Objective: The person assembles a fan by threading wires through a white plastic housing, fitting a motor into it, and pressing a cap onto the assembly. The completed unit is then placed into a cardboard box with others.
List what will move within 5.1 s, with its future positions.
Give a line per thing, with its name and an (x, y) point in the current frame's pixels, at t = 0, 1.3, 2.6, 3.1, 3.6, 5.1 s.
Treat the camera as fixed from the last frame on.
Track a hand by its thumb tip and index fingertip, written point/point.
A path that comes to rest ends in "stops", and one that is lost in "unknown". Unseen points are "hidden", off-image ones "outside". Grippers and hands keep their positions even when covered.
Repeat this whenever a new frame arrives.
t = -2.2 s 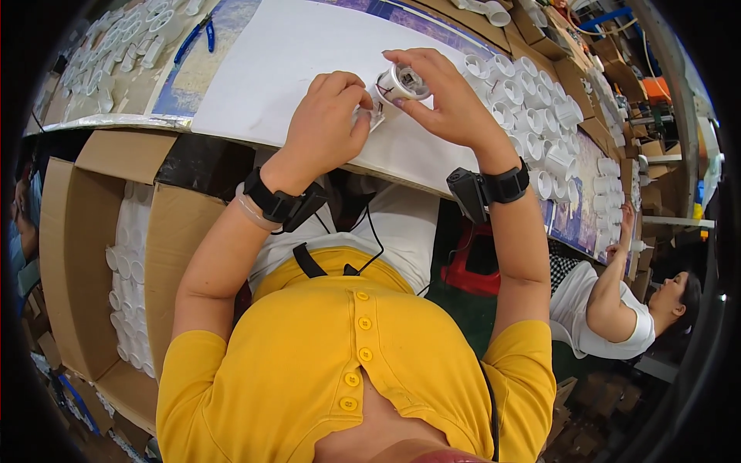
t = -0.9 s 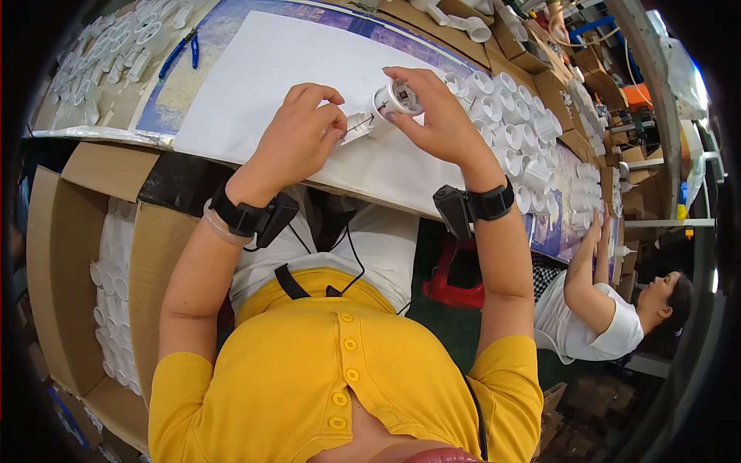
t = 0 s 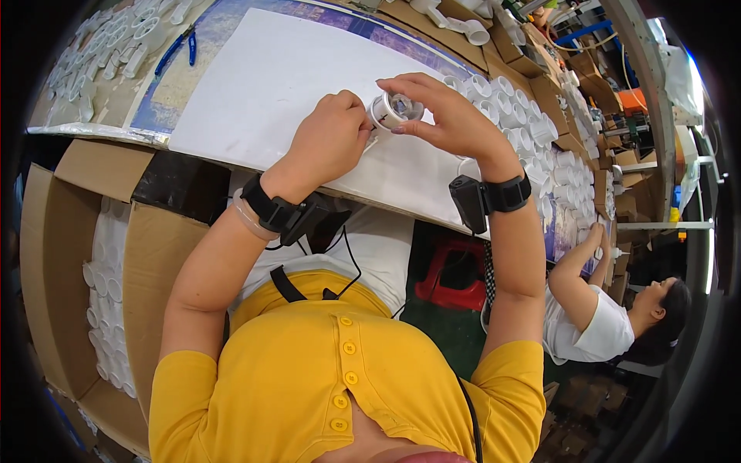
white fan housing with handle: (375, 127) (402, 158) (397, 151) (391, 144) (399, 149) (389, 148)
round white motor cup with wires: (396, 109) (422, 126) (410, 125) hidden hidden hidden
left hand: (362, 130)/(361, 130) (408, 104)/(417, 106) (403, 111)/(406, 99) unknown
right hand: (404, 126)/(382, 83) (428, 117)/(407, 104) (433, 149)/(432, 148) (411, 158)/(421, 153) (416, 145)/(419, 154) (410, 130)/(403, 126)

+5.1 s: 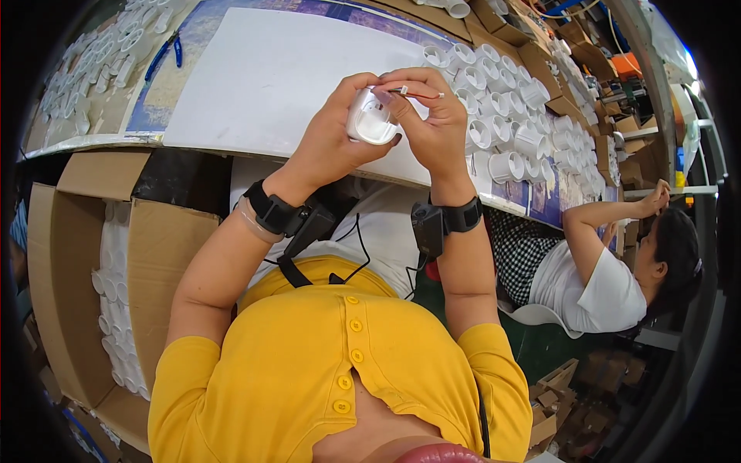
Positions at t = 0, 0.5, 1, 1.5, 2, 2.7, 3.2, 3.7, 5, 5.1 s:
white fan housing with handle: (373, 118) (373, 126) (371, 120) (373, 125) (378, 134) (372, 123) (378, 111) (385, 117) (380, 132) (380, 131)
left hand: (398, 144)/(382, 86) (391, 149)/(380, 91) (390, 140)/(375, 85) (387, 148)/(366, 80) (393, 152)/(369, 79) (385, 142)/(367, 78) (398, 129)/(381, 77) (394, 137)/(383, 89) (397, 152)/(393, 104) (398, 151)/(393, 104)
right hand: (392, 98)/(384, 95) (396, 103)/(385, 97) (389, 107)/(381, 98) (402, 89)/(379, 89) (384, 98)/(373, 96) (399, 98)/(377, 93) (416, 104)/(400, 88) (418, 104)/(413, 89) (397, 127)/(390, 118) (397, 126)/(390, 116)

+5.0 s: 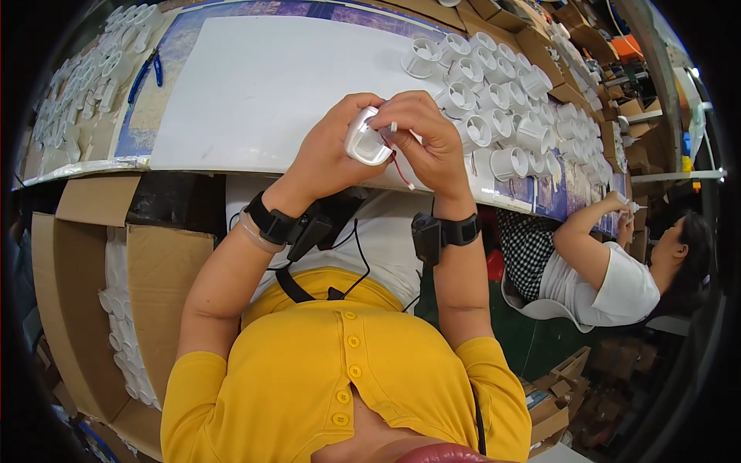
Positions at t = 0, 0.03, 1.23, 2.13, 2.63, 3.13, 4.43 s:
white fan housing with handle: (368, 138) (369, 138) (361, 150) (344, 140) (342, 120) (366, 130) (388, 118)
left hand: (388, 158)/(380, 107) (389, 157)/(381, 107) (371, 162)/(374, 118) (376, 144)/(363, 96) (343, 122)/(352, 75) (373, 137)/(364, 92) (379, 138)/(369, 85)
right hand: (385, 133)/(376, 123) (385, 131)/(376, 122) (367, 132)/(361, 118) (396, 120)/(382, 93) (388, 120)/(384, 91) (392, 111)/(374, 101) (406, 114)/(398, 74)

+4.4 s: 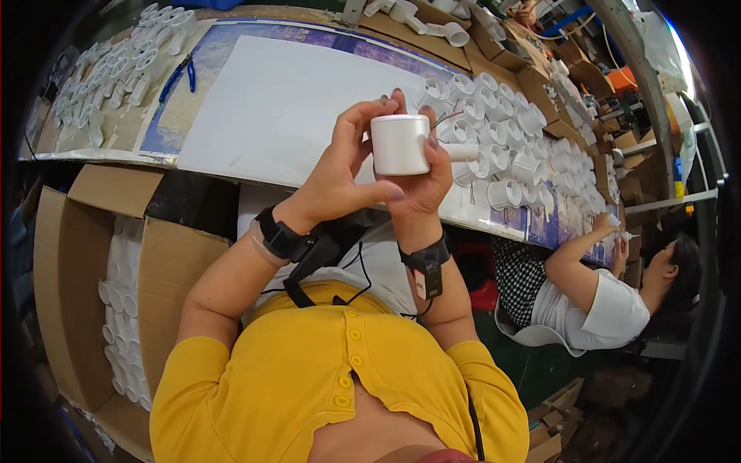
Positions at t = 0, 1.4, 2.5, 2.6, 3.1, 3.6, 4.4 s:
white fan housing with handle: (403, 145) (377, 132) (373, 144) (391, 143) (393, 153) (397, 168) (363, 129)
left hand: (394, 161)/(390, 115) (363, 127)/(369, 108) (384, 149)/(373, 105) (380, 139)/(377, 100) (358, 122)/(375, 110) (370, 136)/(385, 124) (365, 152)/(353, 87)
right hand: (418, 142)/(413, 108) (370, 138)/(385, 103) (407, 123)/(396, 104) (420, 125)/(405, 108) (420, 126)/(399, 121) (420, 138)/(398, 129) (443, 139)/(461, 104)

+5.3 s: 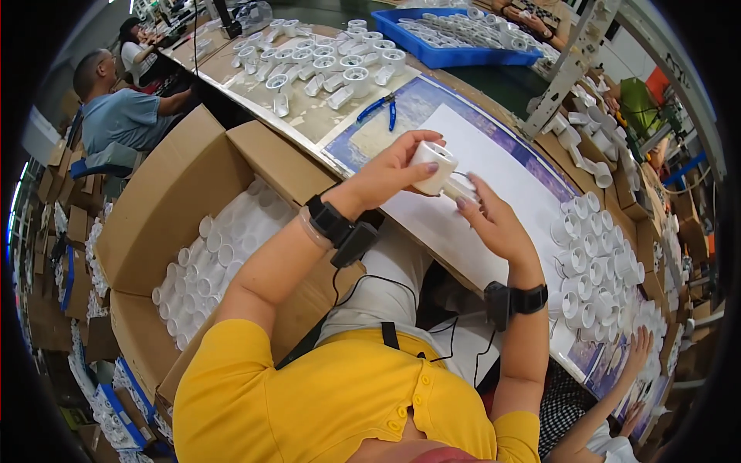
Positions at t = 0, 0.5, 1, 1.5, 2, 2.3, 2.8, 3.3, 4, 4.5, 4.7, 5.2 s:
white fan housing with handle: (437, 171) (432, 78) (420, 82) (408, 86) (408, 86) (408, 86) (408, 86) (408, 86) (408, 86) (408, 86) (408, 86) hidden
blue wire cutters: (382, 109) (382, 109) (371, 109) (422, 154) (426, 165) stops
white fan shell with grille: hidden hidden hidden hidden hidden (233, 215) (236, 195) (227, 188) (248, 235) stops
white fan shell with grille: hidden hidden hidden hidden hidden hidden hidden hidden hidden (226, 220) (219, 222) (215, 193)
clear plastic bag: hidden hidden hidden hidden hidden (231, 216) (229, 192) (233, 185) (230, 191) hidden hidden hidden
clear plastic bag: hidden hidden hidden hidden hidden hidden hidden hidden hidden hidden (216, 221) (215, 192)
left hand: (435, 168)/(438, 142) (412, 162)/(388, 133) (411, 178)/(397, 147) (183, 181)/(192, 168) (246, 251)/(239, 244) (228, 222)/(223, 221) (224, 186)/(226, 186) (205, 179)/(209, 187) (205, 185)/(210, 192) (227, 232)/(218, 227) (216, 217)/(211, 215) (211, 171)/(214, 173)
right hand: (462, 199)/(474, 171) (430, 93)/(441, 101) (387, 109)/(405, 93) (453, 159)/(451, 148) (454, 172)/(457, 162) stops

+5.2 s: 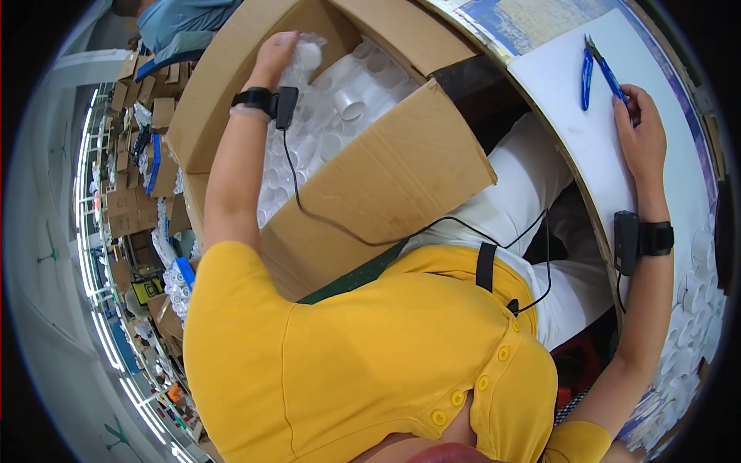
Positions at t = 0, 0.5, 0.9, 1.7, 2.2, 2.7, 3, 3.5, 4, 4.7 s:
white fan shell with grille: (304, 57) (311, 40) (346, 61) stops
white fan shell with grille: hidden hidden hidden (302, 85) (296, 51) (335, 46) (377, 64) (381, 76) (392, 96) (392, 96)
clear plastic bag: hidden hidden hidden (295, 88) (294, 73) (320, 63) (361, 77) (370, 73) (302, 92) hidden
left hand: (298, 33)/(302, 35) (279, 19)/(291, 19) (284, 26)/(289, 28) (288, 74)/(281, 76) (280, 45)/(282, 53) (309, 24)/(314, 27) (359, 39)/(360, 40) (374, 49)/(372, 48) (292, 70)/(297, 72) (349, 140)/(339, 135)
right hand: (619, 99)/(623, 88) (618, 96)/(621, 86) (616, 95)/(618, 83) (622, 101)/(625, 90) (619, 96)/(623, 86) (619, 95)/(621, 84) (619, 97)/(622, 86) (619, 99)/(622, 87) (623, 102)/(626, 89) (635, 105)/(638, 96)

